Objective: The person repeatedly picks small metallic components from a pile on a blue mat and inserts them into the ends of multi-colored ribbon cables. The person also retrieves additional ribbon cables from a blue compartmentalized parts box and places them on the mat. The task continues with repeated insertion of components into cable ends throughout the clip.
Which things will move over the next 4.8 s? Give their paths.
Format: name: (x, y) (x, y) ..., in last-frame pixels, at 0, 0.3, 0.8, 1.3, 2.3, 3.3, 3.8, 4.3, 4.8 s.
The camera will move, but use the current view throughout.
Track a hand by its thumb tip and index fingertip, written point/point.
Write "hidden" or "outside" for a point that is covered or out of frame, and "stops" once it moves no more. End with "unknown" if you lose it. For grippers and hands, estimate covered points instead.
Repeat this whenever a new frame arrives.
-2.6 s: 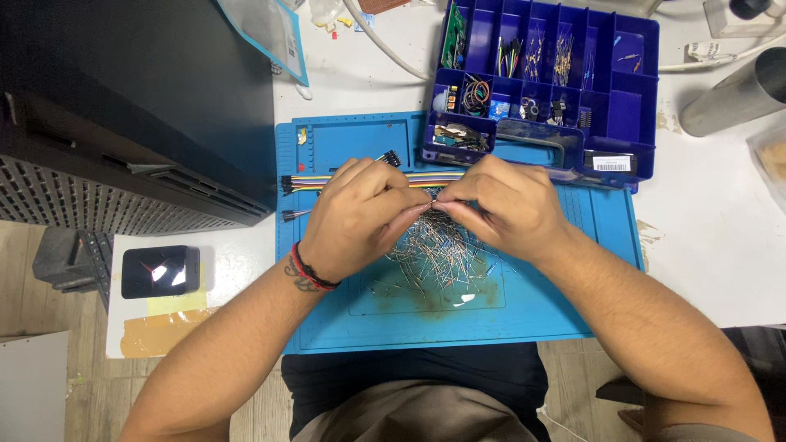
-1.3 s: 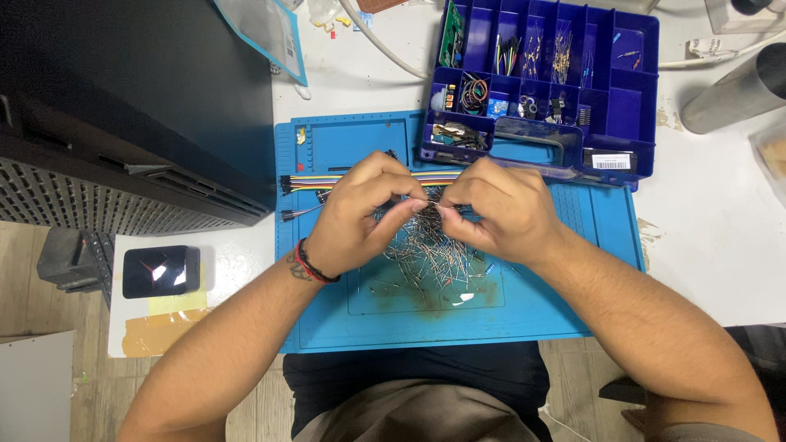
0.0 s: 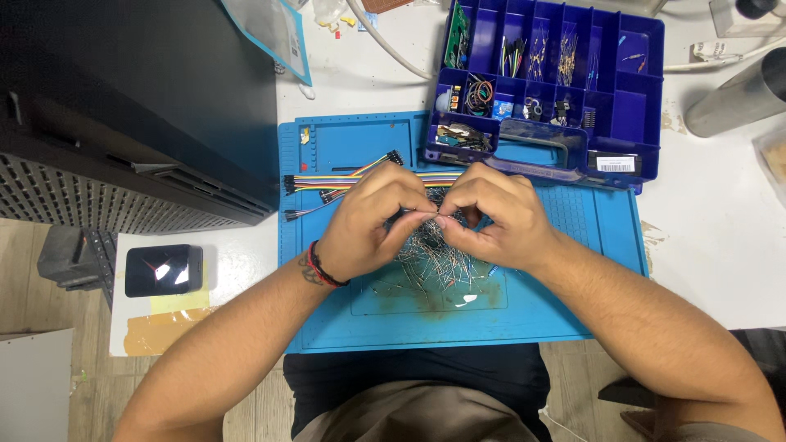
small blue resistor with wire leads: (437, 215) (437, 216) (436, 211) (439, 211) (442, 201) (439, 198) stops
right hand: (435, 212)/(443, 214) (435, 215)/(442, 217) (435, 208)/(444, 211) (435, 210)/(444, 210) (446, 197)/(454, 201) (444, 196)/(447, 187) (441, 195)/(443, 198) stops

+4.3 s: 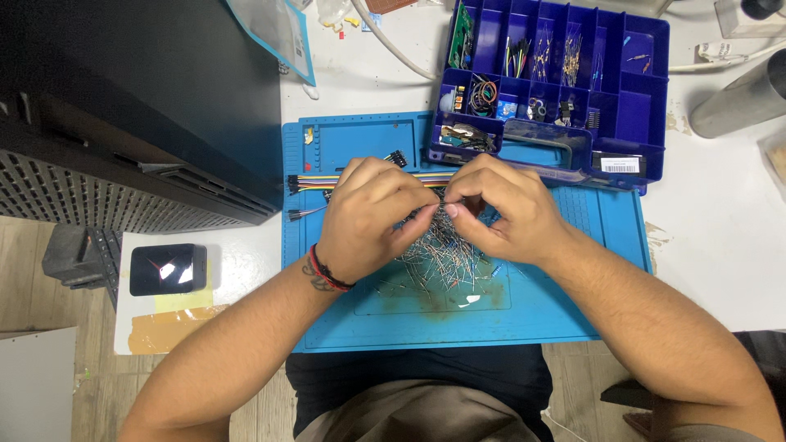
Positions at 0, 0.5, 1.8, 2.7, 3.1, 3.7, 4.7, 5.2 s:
small blue resistor with wire leads: (442, 204) (438, 202) (441, 197) (436, 199) (433, 202) (431, 203) (557, 81) (600, 49)
left hand: (433, 203)/(437, 201) (431, 196)/(431, 196) (434, 200)/(438, 197) (434, 203)/(434, 197) (437, 212)/(437, 201) (434, 208)/(439, 203) (422, 186)/(429, 180) (425, 189)/(426, 190)
right hand: (446, 199)/(446, 200) (445, 196)/(443, 201) (447, 187)/(440, 188) (436, 217)/(435, 170) (429, 228)/(429, 169) (428, 225)/(428, 167) (525, 104)/(596, 30) (574, 73)/outside

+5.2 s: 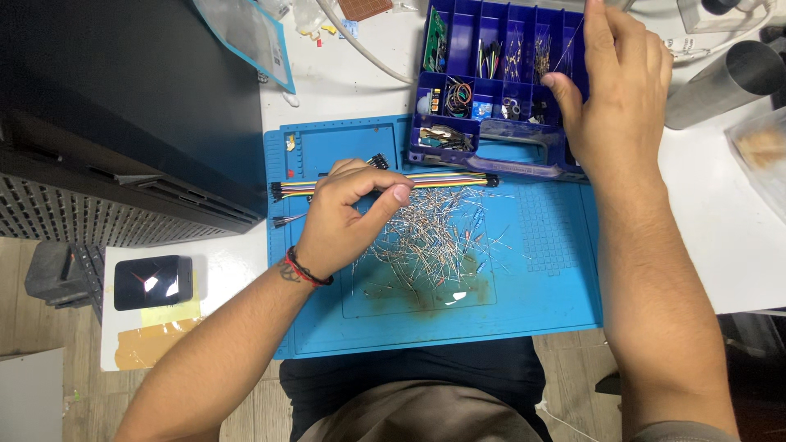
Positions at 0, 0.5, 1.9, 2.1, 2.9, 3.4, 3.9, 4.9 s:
small beige resistor with wire leads: hidden hidden hidden hidden hidden hidden (424, 219) (417, 204)
left hand: (407, 191)/(408, 191) (407, 192)/(409, 194) (341, 149)/(351, 131) (338, 150)/(348, 130) (342, 152)/(350, 134) (353, 156)/(362, 139) (354, 157)/(366, 140) (380, 170)/(386, 150)
right hand: (545, 73)/outside (557, 71)/outside (386, 284)/(387, 264) (382, 265)/(384, 238) (392, 264)/(374, 243) (401, 241)/(380, 219) (425, 226)/(437, 218) (424, 203)/(422, 201)

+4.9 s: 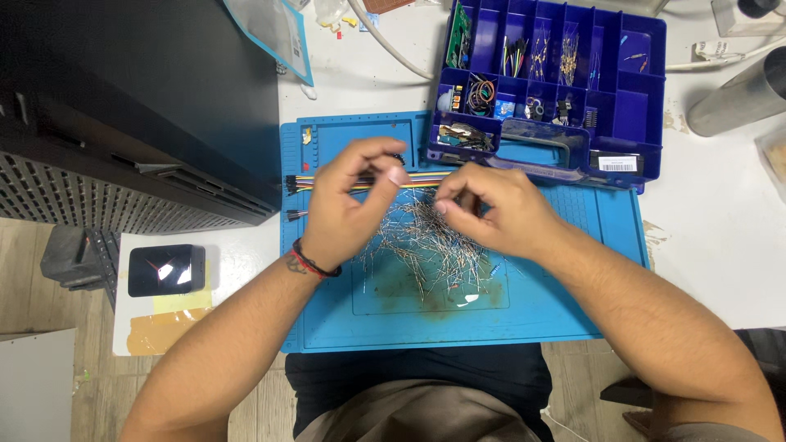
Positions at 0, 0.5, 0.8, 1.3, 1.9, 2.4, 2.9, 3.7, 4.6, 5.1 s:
left hand: (398, 166)/(405, 146) (432, 203)/(438, 197) (433, 204)/(438, 199) (432, 207)/(442, 199) (428, 207)/(439, 199) (432, 206)/(440, 201) (433, 207)/(442, 202) (430, 204)/(441, 199) stops

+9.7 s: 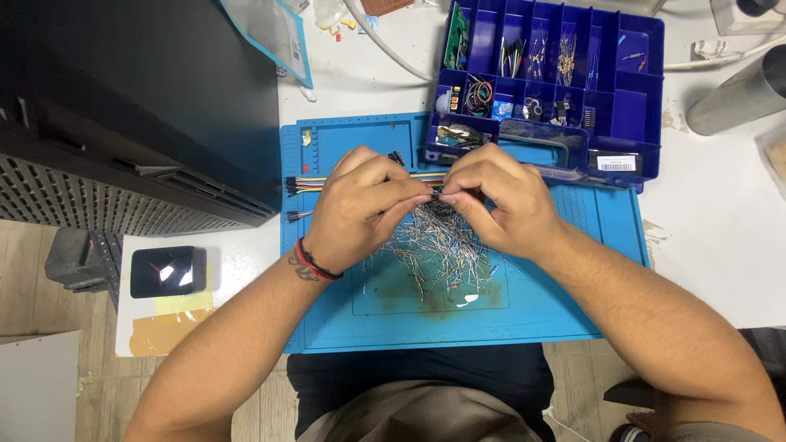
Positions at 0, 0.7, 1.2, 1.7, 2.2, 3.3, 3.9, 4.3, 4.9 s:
small beige resistor with wire leads: (437, 195) (438, 195) (439, 193) (493, 131) (566, 57) hidden hidden hidden hidden
left hand: (422, 192)/(428, 188) (424, 194)/(432, 192) (421, 192)/(427, 187) (422, 190)/(420, 157) (424, 194)/(420, 173) (417, 230)/(434, 209) (427, 221)/(423, 217) (426, 207)/(431, 203) (432, 209)/(433, 204)
right hand: (445, 188)/(442, 191) (446, 189)/(446, 191) (446, 187)/(448, 186) (504, 123)/(505, 129) (574, 56)/(581, 62) (509, 132)/(482, 115) (495, 142)/(465, 136) (455, 183)/(459, 184) (442, 204)/(445, 196)

